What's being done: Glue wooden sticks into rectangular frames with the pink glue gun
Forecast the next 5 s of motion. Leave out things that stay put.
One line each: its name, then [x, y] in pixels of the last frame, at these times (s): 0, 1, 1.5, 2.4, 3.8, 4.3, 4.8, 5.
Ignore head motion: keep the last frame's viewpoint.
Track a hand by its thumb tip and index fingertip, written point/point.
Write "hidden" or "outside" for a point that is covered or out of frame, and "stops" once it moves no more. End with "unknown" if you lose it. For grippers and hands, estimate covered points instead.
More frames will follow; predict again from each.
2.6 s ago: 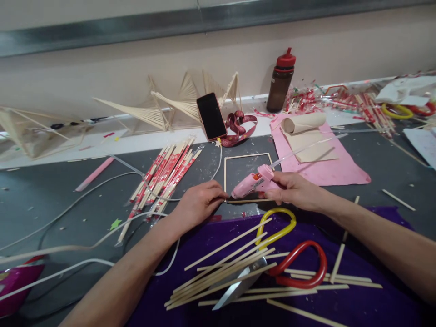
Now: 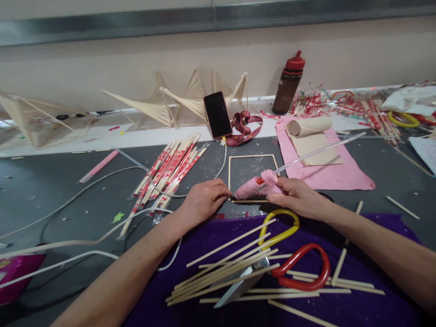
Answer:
pink glue gun: [260, 184] [329, 124] [321, 141] [324, 150] stops
right hand: [268, 197]/[272, 199] [328, 139]/[342, 140] [322, 147]/[333, 153] [253, 200]/[253, 200] [253, 201]/[254, 205] [257, 199]/[259, 203] [298, 185]/[294, 188] [297, 195]/[291, 196]

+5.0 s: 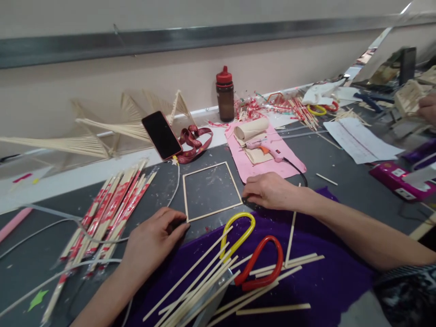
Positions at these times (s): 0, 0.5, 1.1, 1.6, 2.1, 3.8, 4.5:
left hand: [188, 225]/[186, 221] [185, 225]/[190, 221] [187, 226]/[191, 225] [188, 225]/[192, 226] [188, 225]/[191, 226] [181, 218]/[180, 211] [188, 217]/[187, 209]
right hand: [250, 199]/[246, 201] [242, 204]/[240, 206] [243, 204]/[241, 206] [243, 205]/[241, 207] [242, 204]/[242, 208] [246, 197]/[243, 199] [241, 204]/[240, 205]

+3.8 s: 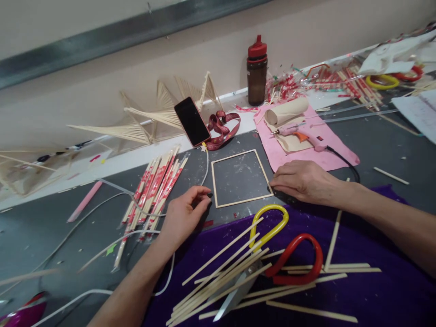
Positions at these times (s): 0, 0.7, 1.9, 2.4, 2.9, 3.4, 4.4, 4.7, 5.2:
left hand: [210, 200]/[209, 194] [216, 200]/[215, 193] [218, 208]/[219, 208] [207, 196]/[210, 192] [211, 167]/[212, 163] [213, 162]/[214, 163] [213, 159]/[214, 156] [211, 158]/[212, 155] [217, 163]/[212, 156]
right hand: [276, 186]/[273, 189] [271, 193]/[268, 194] [269, 192]/[269, 197] [273, 187]/[269, 187] [259, 147]/[261, 149] [253, 149]/[252, 149] [254, 147]/[250, 146] [255, 146]/[250, 145] [256, 143]/[250, 145]

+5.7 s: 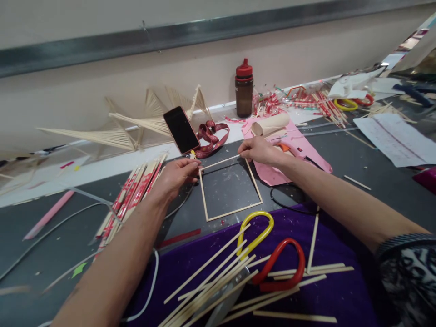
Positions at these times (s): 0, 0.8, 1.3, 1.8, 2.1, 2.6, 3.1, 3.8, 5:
left hand: [203, 166]/[202, 164] [207, 171]/[204, 170] [210, 171]/[207, 169] [210, 172]/[207, 171] [209, 172]/[206, 170] [206, 169]/[206, 168] [208, 173]/[206, 173] stops
right hand: [244, 156]/[240, 157] [246, 150]/[247, 152] [251, 149]/[248, 148] [252, 147]/[246, 146] [249, 149]/[250, 157] [247, 151]/[249, 155] [246, 154]/[247, 158] [247, 150]/[246, 155] [248, 159]/[246, 162]

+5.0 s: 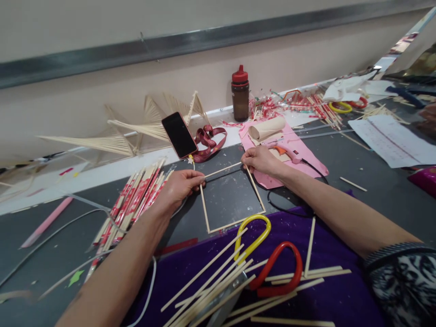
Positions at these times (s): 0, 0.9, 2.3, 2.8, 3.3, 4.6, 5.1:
pink sheet: [282, 158] [282, 158] [282, 158] [284, 155] [293, 152] stops
left hand: [208, 179]/[206, 179] [204, 178]/[202, 176] [203, 191]/[204, 183] [207, 192]/[206, 185] [206, 194]/[207, 186] [205, 199]/[208, 187] [202, 195]/[205, 185]
right hand: [245, 163]/[244, 165] [242, 162]/[239, 161] [250, 162]/[245, 161] [249, 160]/[243, 158] [265, 156]/[252, 153] [253, 177]/[247, 166] [251, 176]/[244, 167]

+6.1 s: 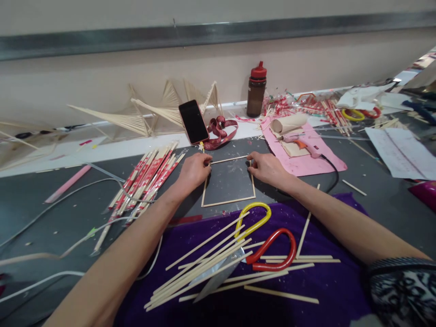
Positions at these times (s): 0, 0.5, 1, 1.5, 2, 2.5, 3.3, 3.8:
left hand: [207, 167]/[211, 160] [207, 168]/[209, 162] [205, 208]/[210, 202] [205, 203]/[208, 206] [204, 203]/[207, 208] [208, 203]/[209, 200] [220, 212]/[222, 210] [221, 266]/[234, 226]
right hand: [251, 168]/[248, 161] [253, 170]/[251, 163] [257, 196]/[256, 198] [256, 195]/[256, 198] [256, 195]/[256, 198] [257, 189]/[255, 192] [279, 242]/[267, 238] [267, 245]/[245, 229]

